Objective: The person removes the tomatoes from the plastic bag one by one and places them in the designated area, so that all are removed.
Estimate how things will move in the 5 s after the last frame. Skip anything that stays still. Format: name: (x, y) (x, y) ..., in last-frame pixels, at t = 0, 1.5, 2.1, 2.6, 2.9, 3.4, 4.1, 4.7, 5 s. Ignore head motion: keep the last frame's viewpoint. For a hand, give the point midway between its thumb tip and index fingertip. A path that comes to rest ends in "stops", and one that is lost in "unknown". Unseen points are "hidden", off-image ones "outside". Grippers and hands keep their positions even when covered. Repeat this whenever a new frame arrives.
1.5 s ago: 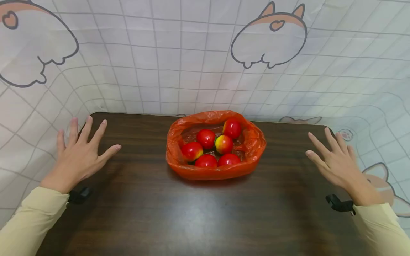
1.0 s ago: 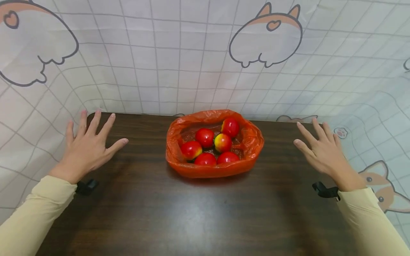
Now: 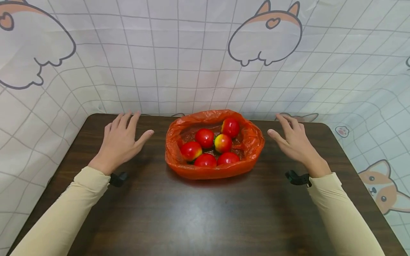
orange plastic bag: (213, 145) (213, 145) (212, 145) (212, 145) (212, 146) (211, 147) (210, 148) (207, 155) (207, 161)
red and yellow tomato: (228, 160) (229, 160) (228, 159) (229, 160) (228, 161) (227, 162) (226, 164) (224, 173) (224, 179)
red and yellow tomato: (223, 144) (223, 143) (223, 143) (223, 143) (222, 144) (222, 144) (221, 146) (219, 153) (219, 158)
left hand: (148, 122) (172, 131) (172, 132) (171, 133) (171, 133) (170, 136) (169, 137) (164, 144) (163, 148)
right hand: (269, 123) (253, 130) (252, 130) (253, 132) (252, 135) (251, 137) (251, 142) (252, 149) (253, 154)

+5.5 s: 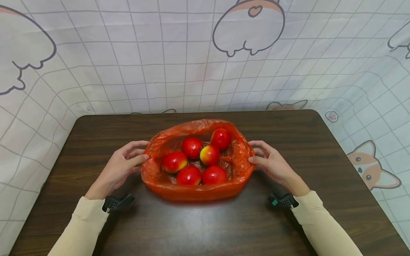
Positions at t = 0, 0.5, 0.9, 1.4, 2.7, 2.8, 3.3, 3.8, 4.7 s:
orange plastic bag: (198, 160) (197, 167) stops
red and yellow tomato: (215, 176) (213, 183) (212, 185) (212, 185) (212, 185) (212, 185) (212, 189) (213, 191) (227, 167)
red and yellow tomato: (209, 155) (209, 162) stops
right hand: (246, 150) (247, 157) (251, 147) (236, 145) (212, 180) (212, 180) (212, 185) (213, 188) (230, 167)

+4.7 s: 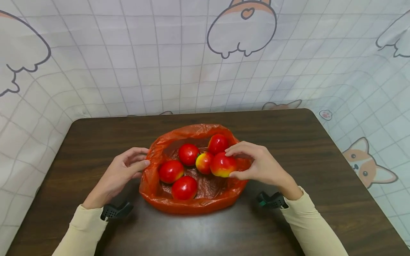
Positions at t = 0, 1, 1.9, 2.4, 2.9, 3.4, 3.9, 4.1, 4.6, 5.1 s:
red and yellow tomato: (224, 165) (248, 142) (259, 135) (265, 134) (264, 137) (263, 140) (261, 143) (261, 143) (257, 143) (254, 142)
right hand: (227, 165) (253, 144) (263, 138) (268, 136) (266, 139) (264, 141) (262, 144) (262, 144) (261, 143) (264, 138)

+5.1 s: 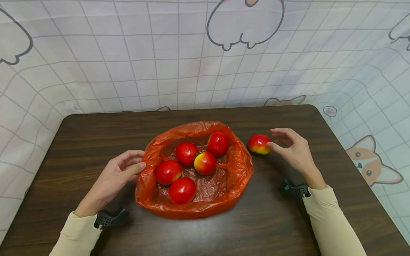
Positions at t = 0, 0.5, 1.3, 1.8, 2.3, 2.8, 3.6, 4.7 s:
right hand: (266, 137) (261, 133) (236, 140) (220, 147) (210, 157) (207, 160) (206, 161) (204, 166)

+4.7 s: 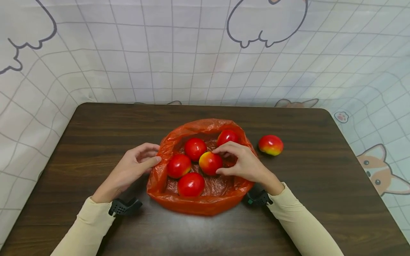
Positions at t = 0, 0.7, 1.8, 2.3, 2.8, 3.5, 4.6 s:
red and yellow tomato: (211, 163) (208, 166) (209, 169) (211, 169) (220, 157) (244, 146) (278, 142)
right hand: (214, 162) (209, 164) (211, 166) (212, 165) (222, 154) (245, 144) (279, 139)

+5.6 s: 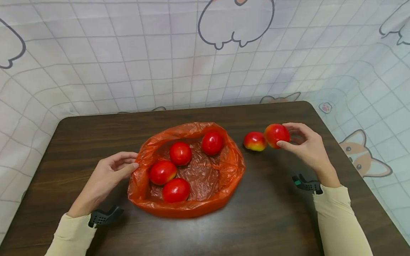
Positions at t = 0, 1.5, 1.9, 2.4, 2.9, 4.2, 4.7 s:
right hand: (277, 133) (276, 139) (277, 139) (278, 139) (279, 137) (232, 128) (213, 135)

